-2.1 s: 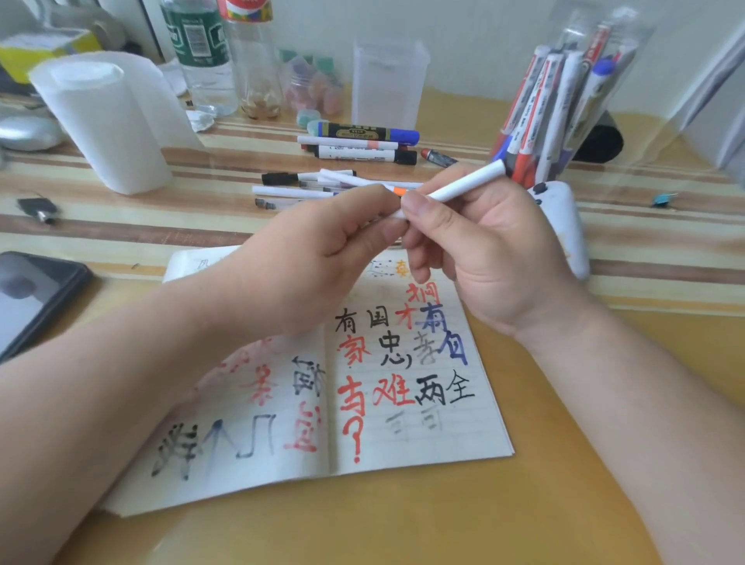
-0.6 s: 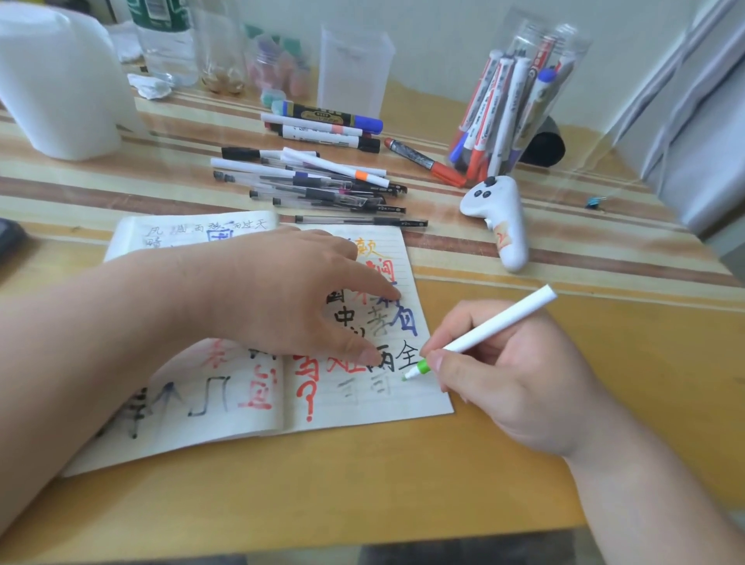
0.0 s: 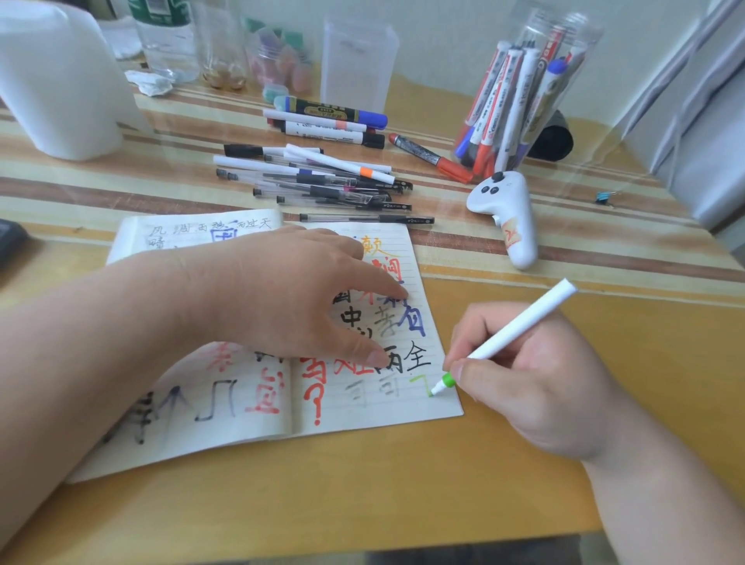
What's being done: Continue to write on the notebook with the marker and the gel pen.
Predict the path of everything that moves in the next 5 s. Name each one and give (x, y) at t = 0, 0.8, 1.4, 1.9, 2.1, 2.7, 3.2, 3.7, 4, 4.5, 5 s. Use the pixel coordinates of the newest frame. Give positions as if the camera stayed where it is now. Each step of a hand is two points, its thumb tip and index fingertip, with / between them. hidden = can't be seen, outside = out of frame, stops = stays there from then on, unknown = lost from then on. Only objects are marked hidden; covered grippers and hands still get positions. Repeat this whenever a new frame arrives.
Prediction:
white marker with green band: (503, 337) (495, 339) (506, 91) (455, 149) (447, 156) (415, 172) (388, 164) (372, 160) (430, 94) outside outside
small white marker cap: hidden hidden (348, 211) (342, 198) (350, 198) (342, 206) (323, 199) (329, 201) (390, 145) outside hidden
left hand: (393, 353)/(406, 287) (389, 331)/(409, 280) (350, 217)/(350, 219) (342, 204)/(337, 208) (352, 205)/(350, 211) (350, 212)/(343, 223) (336, 204)/(328, 210) (347, 234)/(345, 201) (352, 222)/(358, 179) (360, 225)/(362, 159) (349, 209)/(356, 164)
right hand: (450, 376)/(460, 378) (441, 368)/(445, 373) (445, 126)/(449, 125) (410, 155)/(413, 167) (403, 164)/(405, 173) (364, 184)/(367, 198) (373, 159)/(365, 176) (375, 149)/(364, 169) (423, 84)/(421, 107) outside outside

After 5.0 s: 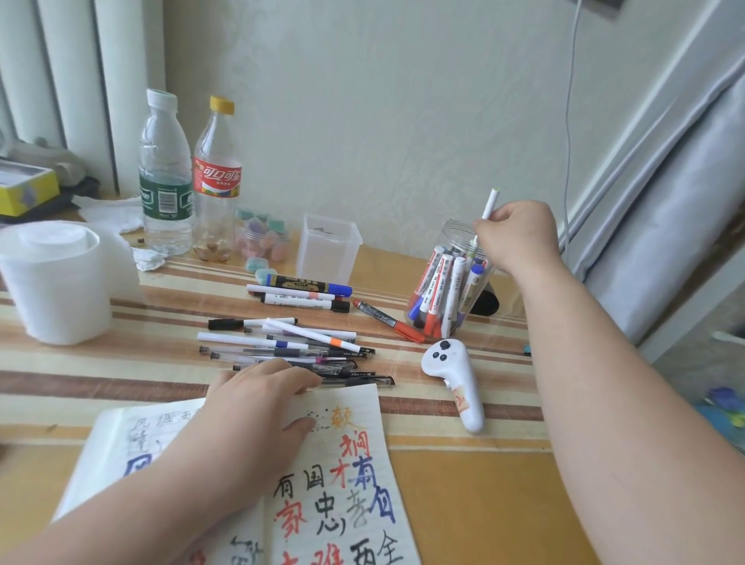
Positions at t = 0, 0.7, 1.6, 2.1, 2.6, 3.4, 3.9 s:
white marker with green band: (481, 227) (462, 287) stops
open lined notebook: (265, 513) (280, 548) (282, 560) (329, 538) (361, 535) stops
clear gel pen with black grip: (338, 381) (338, 381) (338, 381) (338, 381) (341, 381) (350, 378) (361, 370)
clear pen cap with black clip: hidden hidden hidden hidden (304, 386) (262, 411) hidden
left hand: (324, 397)/(331, 354) (288, 358)/(287, 382) (262, 477)/(256, 408) (296, 417)/(260, 420) (300, 436)/(282, 398) (292, 435)/(274, 412) (296, 394)/(299, 401)
right hand: (483, 223)/(482, 235) (321, 425)/(310, 425) outside/(248, 433) (341, 406)/(346, 387) (380, 377)/(367, 351) (293, 397)/(286, 403) (297, 382)/(310, 377)

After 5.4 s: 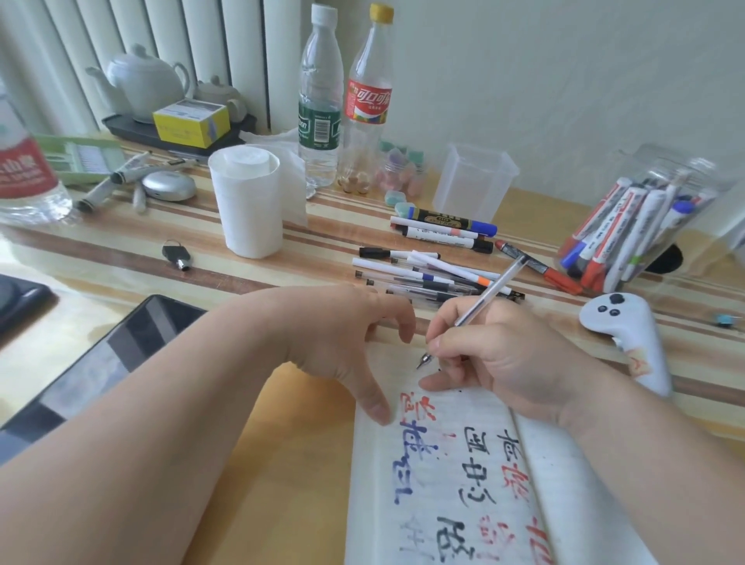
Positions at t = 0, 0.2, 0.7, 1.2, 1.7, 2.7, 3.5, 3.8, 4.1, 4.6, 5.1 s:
clear gel pen with black grip: (473, 311) (489, 305) (478, 301) (468, 314) (465, 319) (463, 321) (467, 322) (464, 324) (465, 325) (466, 321) (506, 305)
left hand: (390, 402)/(414, 328) (388, 401)/(409, 336) (410, 418)/(412, 340) (397, 400)/(410, 338) (410, 424)/(417, 349) (407, 417)/(420, 347) (403, 403)/(421, 342) (405, 407)/(421, 340) (406, 407)/(421, 339) (404, 402)/(420, 340) (410, 434)/(445, 290)
right hand: (423, 353)/(428, 347) (443, 354)/(449, 351) (418, 337)/(425, 341) (415, 337)/(425, 341) (416, 339)/(426, 346) (420, 342)/(425, 347) (421, 348)/(428, 353) (414, 352)/(423, 355) (414, 351)/(422, 354) (421, 349)/(427, 355) (457, 328)/(464, 335)

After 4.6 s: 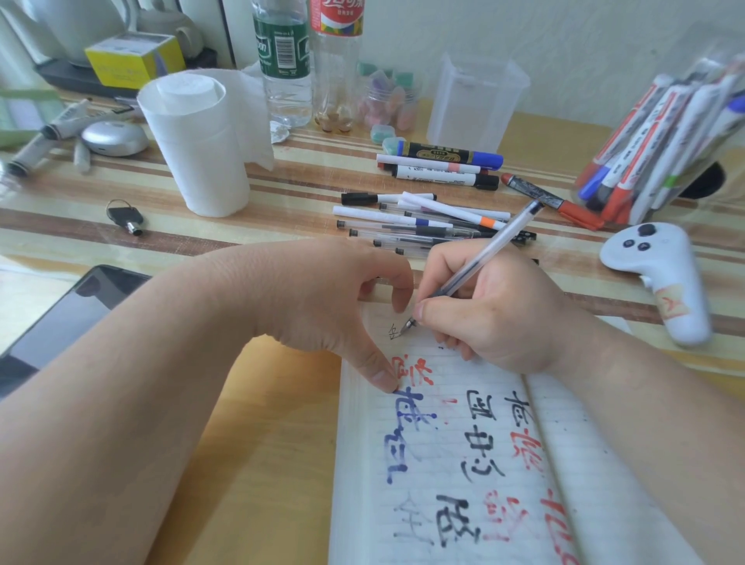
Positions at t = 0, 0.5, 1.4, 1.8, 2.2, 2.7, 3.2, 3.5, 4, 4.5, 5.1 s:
clear gel pen with black grip: (470, 268) (519, 246) (512, 251) (503, 252) (519, 234) (458, 240) (662, 88) (632, 120) (539, 31) (464, 91) (464, 91)
clear gel pen with black grip: hidden hidden hidden hidden hidden hidden (462, 247) (462, 247) (462, 247) (462, 247) (481, 253)
clear pen cap with black clip: hidden (399, 273) (419, 279) (421, 271) (448, 265) (428, 291) (581, 160) (556, 183) (507, 54) hidden hidden
left hand: (400, 366)/(418, 294) (407, 403)/(444, 232) (451, 370)/(468, 223) (421, 315)/(457, 211) (447, 388)/(469, 194) (435, 394)/(457, 268) (470, 404)/(483, 279) (473, 403)/(485, 282) (473, 402)/(484, 282) (472, 388)/(480, 269) (446, 395)/(468, 281)
right hand: (418, 304)/(425, 311) (460, 277)/(469, 285) (458, 258)/(465, 264) (442, 247)/(451, 270) (484, 211)/(486, 259) (442, 265)/(450, 256) (645, 93)/(637, 101) (632, 104)/(629, 104) outside/(553, 2) (479, 204)/(479, 199) (492, 248)/(504, 239)

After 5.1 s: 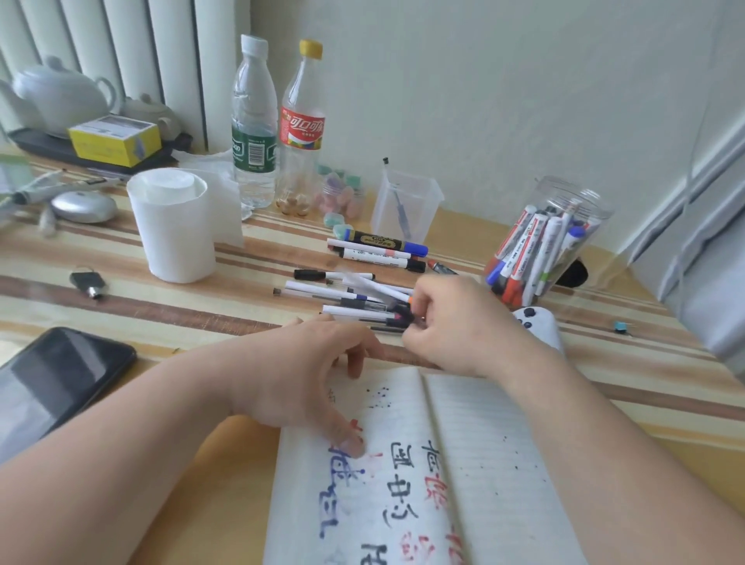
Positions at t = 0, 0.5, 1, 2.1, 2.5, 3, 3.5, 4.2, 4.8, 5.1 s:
clear gel pen with black grip: (402, 330) (437, 328) (428, 334) (412, 347) (407, 349) (412, 347) (411, 347) (440, 332) (434, 332) (430, 329)
clear pen cap with black clip: hidden (376, 356) (363, 357) (344, 355) (343, 355) (344, 356) (343, 355) (353, 352) (361, 347) (364, 343)
left hand: (368, 450)/(391, 352) (384, 366)/(354, 382) (382, 366)/(352, 376) (352, 376)/(338, 358) (349, 375)/(335, 359) (350, 376)/(334, 359) (349, 374)/(334, 359) (363, 370)/(352, 368) (382, 356)/(357, 368) (380, 350)/(357, 358)
right hand: (412, 325)/(420, 319) (380, 342)/(381, 350) (364, 345)/(383, 358) (365, 370)/(373, 375) (362, 368)/(368, 374) (368, 371)/(375, 377) (368, 372)/(374, 378) (388, 350)/(387, 349) (380, 342)/(383, 344) (398, 333)/(395, 332)

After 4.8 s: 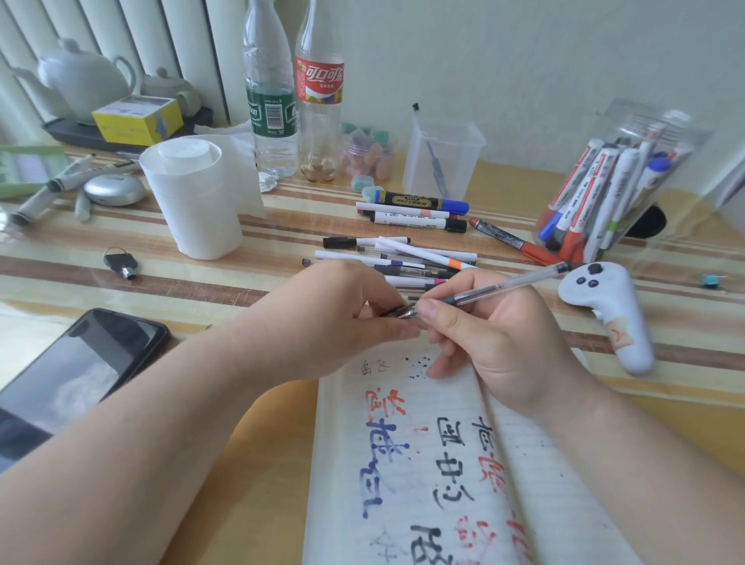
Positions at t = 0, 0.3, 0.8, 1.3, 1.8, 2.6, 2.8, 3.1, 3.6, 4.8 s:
clear gel pen with black grip: (483, 292) (479, 290) (474, 280) (472, 289) (536, 107) (435, 162) stops
clear gel pen with black grip: (369, 269) (369, 269) (369, 269) (369, 269) (369, 269) (369, 269) (369, 269) (370, 260) (493, 288) (484, 319)
clear pen cap with black clip: (399, 313) (402, 308) (405, 306) (414, 326) (455, 147) hidden hidden hidden hidden hidden
clear pen cap with black clip: hidden hidden hidden hidden hidden hidden hidden hidden (433, 341) (393, 285)
left hand: (423, 322)/(396, 336) (420, 316)/(396, 325) (440, 314)/(380, 321) (427, 439)/(411, 341) (419, 426)/(428, 332) (402, 430)/(431, 338) (399, 427)/(429, 339) (401, 435)/(430, 342) (408, 417)/(428, 338) (408, 295)/(383, 318)
right hand: (420, 307)/(424, 309) (441, 295)/(437, 294) (432, 265)/(438, 332) (441, 287)/(451, 286) (505, 96)/(506, 96) (426, 211)/(417, 208) (412, 268)/(400, 259) (413, 265)/(390, 255) (443, 325)/(441, 322) (422, 352)/(421, 344)

